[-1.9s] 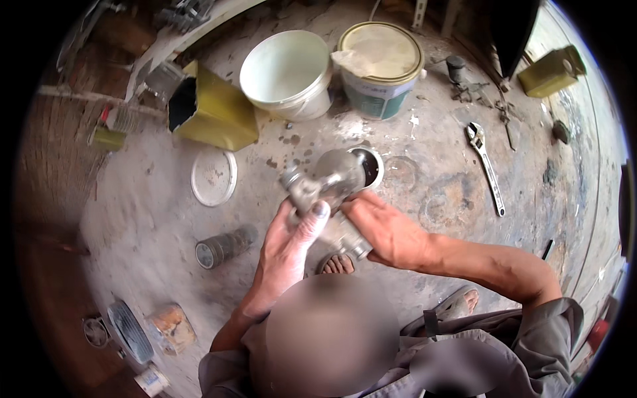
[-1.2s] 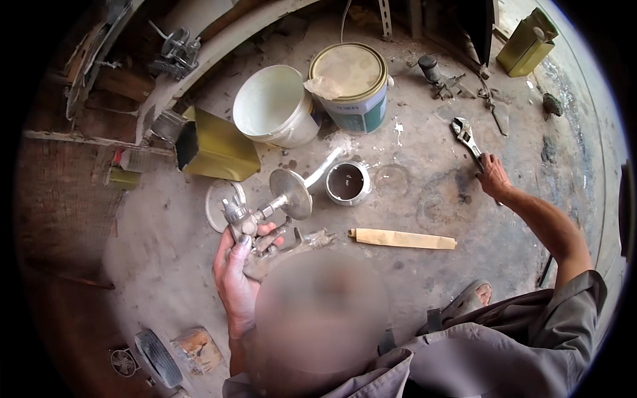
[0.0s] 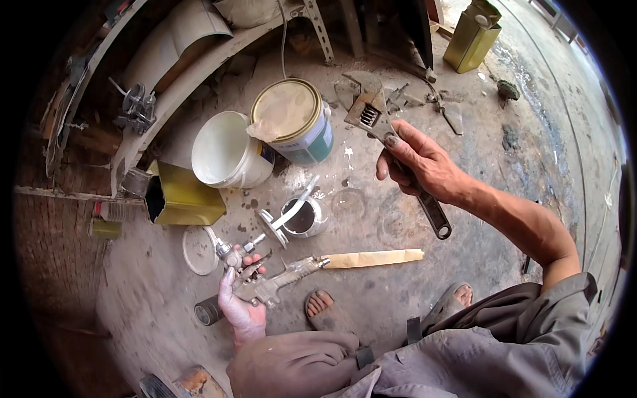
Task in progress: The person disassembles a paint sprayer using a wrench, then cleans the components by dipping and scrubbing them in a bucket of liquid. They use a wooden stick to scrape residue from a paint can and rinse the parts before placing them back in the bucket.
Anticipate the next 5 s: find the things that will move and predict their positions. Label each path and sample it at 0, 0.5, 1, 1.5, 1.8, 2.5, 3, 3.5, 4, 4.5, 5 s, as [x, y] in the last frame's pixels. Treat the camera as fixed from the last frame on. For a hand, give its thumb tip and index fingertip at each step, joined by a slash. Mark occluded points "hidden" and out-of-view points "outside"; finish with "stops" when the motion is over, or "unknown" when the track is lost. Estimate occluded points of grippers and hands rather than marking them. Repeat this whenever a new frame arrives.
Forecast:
metal spray gun body: [251, 282] [249, 280] [256, 277] [259, 271] [259, 268] [266, 263] [268, 262] [270, 263] stops
sprayer cup lid with siphon tube: [274, 227] [271, 226] [281, 226] [285, 221] [286, 217] [289, 220] [292, 219] [292, 221] stops
adjustable wrench: [400, 159] [402, 187] [399, 195] [335, 270] [316, 282] [334, 278] [340, 272] [335, 277] [344, 277] [344, 276] [347, 272]
left hand: [226, 269]/[234, 249] [226, 268]/[234, 247] [233, 267]/[243, 244] [240, 259]/[249, 234] [247, 262]/[255, 238] [263, 266]/[259, 240] [267, 269]/[263, 242] [269, 269]/[264, 242] stops
right hand: [392, 140]/[374, 143] [387, 152]/[368, 156] [378, 159]/[379, 181] [334, 233]/[347, 245] [314, 258]/[329, 262] [310, 252]/[335, 258] [323, 251]/[341, 245] [320, 259]/[324, 255] [321, 259]/[334, 252] [324, 262]/[334, 252] [324, 259]/[334, 242]

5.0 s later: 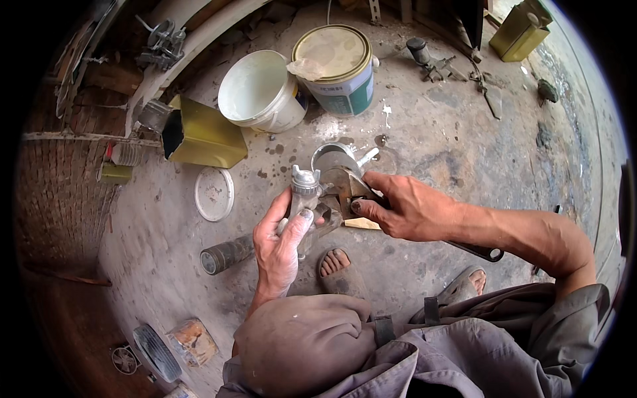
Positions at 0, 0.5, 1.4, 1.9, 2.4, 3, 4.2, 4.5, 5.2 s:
metal spray gun body: [305, 206] [304, 207] [305, 210] [307, 210] [311, 209] [308, 212] [310, 210] [312, 211] [315, 213]
sprayer cup lid with siphon tube: [337, 163] [337, 164] [339, 168] [340, 169] [340, 170] [344, 172] [347, 172] [347, 173] [351, 178]
adjustable wrench: [410, 217] [410, 218] [413, 221] [414, 223] [411, 234] [411, 235] [412, 228] [413, 231] [416, 245]
left hand: [304, 213]/[299, 183] [303, 215]/[298, 183] [309, 220]/[302, 192] [313, 221]/[306, 194] [315, 217]/[307, 190] [313, 221]/[306, 194] [314, 220]/[307, 193] [315, 220]/[308, 194] [320, 222]/[313, 195]
right hand: [363, 209]/[373, 193] [365, 207]/[368, 192] [367, 209]/[375, 218] [364, 209]/[379, 210] [365, 213]/[371, 218] [366, 219]/[375, 213] [367, 216]/[376, 214] [373, 214]/[374, 208] [374, 220]/[379, 229]

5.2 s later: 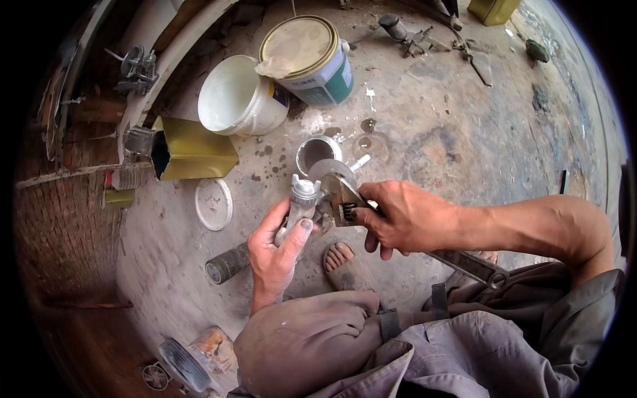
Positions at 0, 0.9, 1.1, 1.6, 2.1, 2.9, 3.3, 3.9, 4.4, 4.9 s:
metal spray gun body: [302, 213] [300, 214] [301, 214] [303, 217] [301, 217] [292, 216] stops
adjustable wrench: [410, 234] [410, 226] stops
left hand: [306, 222]/[298, 195] [305, 222]/[299, 196] [306, 223]/[299, 195] [307, 226]/[300, 197] [309, 226]/[299, 197] [300, 227]/[290, 194] [304, 227]/[287, 194] [300, 225]/[282, 193] [300, 225]/[282, 194] [303, 224]/[287, 192]
right hand: [362, 213]/[370, 221] [360, 215]/[369, 208] [359, 220]/[368, 218] [353, 216]/[363, 210] [354, 215]/[362, 206] [353, 212]/[364, 206] [348, 214]/[356, 209] [350, 212]/[357, 211] [350, 213]/[363, 219] [347, 212]/[363, 208]

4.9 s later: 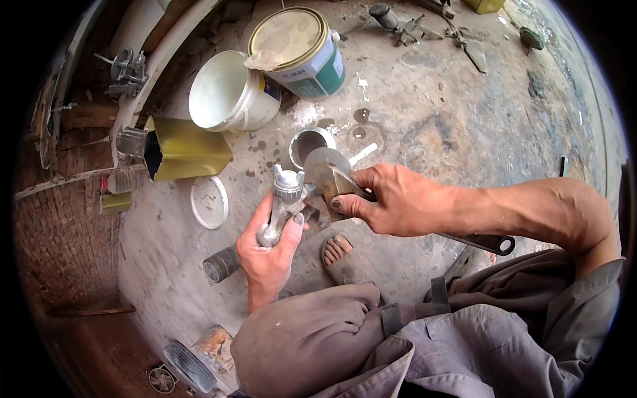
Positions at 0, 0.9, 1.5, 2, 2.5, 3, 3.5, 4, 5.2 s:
metal spray gun body: [284, 211] [286, 224] [297, 217] [305, 213] [274, 203] [267, 222] [317, 208] [310, 206] [336, 219]
sprayer cup lid with siphon tube: [328, 163] [330, 170] [345, 175] [345, 177] [322, 169] [312, 167] [369, 197] [361, 195] [385, 214]
adjustable wrench: [408, 214] [413, 207] [424, 229] [412, 237] [386, 229] [470, 152] [466, 142] stops
left hand: [297, 217]/[279, 186] [304, 228]/[286, 196] [307, 231]/[298, 198] [309, 225]/[301, 202] [262, 203]/[266, 190] [241, 209]/[259, 198] [303, 204]/[314, 186] [301, 201]/[313, 185] [325, 208]/[340, 197]
right hand: [342, 204]/[358, 199] [347, 209]/[368, 207] [355, 213]/[382, 221] [356, 218]/[371, 221] [344, 210]/[356, 209] [442, 135]/[456, 145] [353, 191]/[344, 181] [342, 199]/[353, 175] [366, 211]/[371, 191]

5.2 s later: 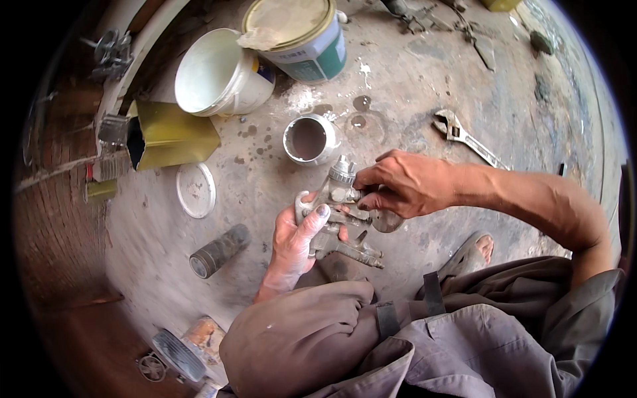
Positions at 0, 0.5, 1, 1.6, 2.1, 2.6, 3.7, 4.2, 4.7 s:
metal spray gun body: [333, 219] [341, 221] [338, 223] [308, 234] [287, 216] [297, 214] stops
sprayer cup lid with siphon tube: [386, 215] [389, 227] [392, 223] [421, 177] [422, 175] [407, 145] [261, 160] [198, 69] [230, 77]
left hand: [322, 207]/[337, 194] [325, 213]/[340, 206] [326, 210]/[341, 202] [285, 218]/[300, 215] [271, 210]/[278, 205] [310, 215]/[282, 194] [178, 185]/[171, 169] [187, 59]/[184, 58] [215, 54]/[209, 55]
right hand: [366, 212]/[371, 189] [371, 219]/[376, 198] [370, 217]/[375, 196] [424, 142]/[433, 143] [439, 177]/[441, 168] [423, 145]/[429, 149] [373, 216]/[372, 207] [388, 207]/[386, 206] [417, 184]/[413, 184]

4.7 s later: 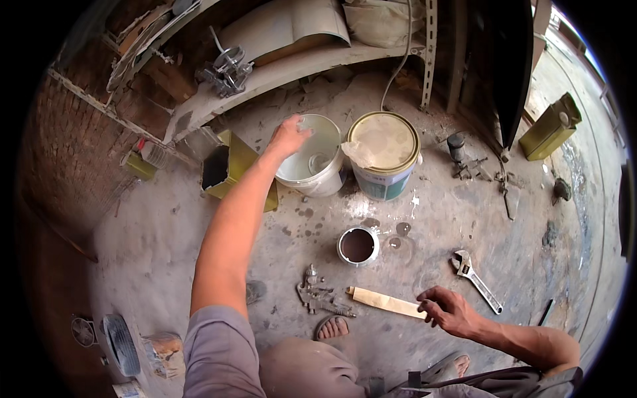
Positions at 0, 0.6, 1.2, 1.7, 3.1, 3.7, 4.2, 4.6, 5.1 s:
metal sprayer paint cup: [358, 246] [358, 246] [358, 246] [358, 246] [361, 247] [287, 215] [265, 183] [263, 187] [257, 184]
left hand: [314, 134]/[307, 130] [312, 160]/[311, 160] [293, 134]/[286, 131] [241, 225]/[296, 226] [377, 262]/[343, 232] [312, 236]/[271, 203] [281, 182]/[274, 166] [278, 183]/[252, 162] [271, 180]/[239, 163]
right hand: [427, 303]/[424, 302] [476, 305]/[470, 304] [478, 298]/[472, 298] [466, 313]/[462, 315] [474, 309]/[471, 310] [470, 314]/[463, 313] [472, 322]/[465, 319] stops

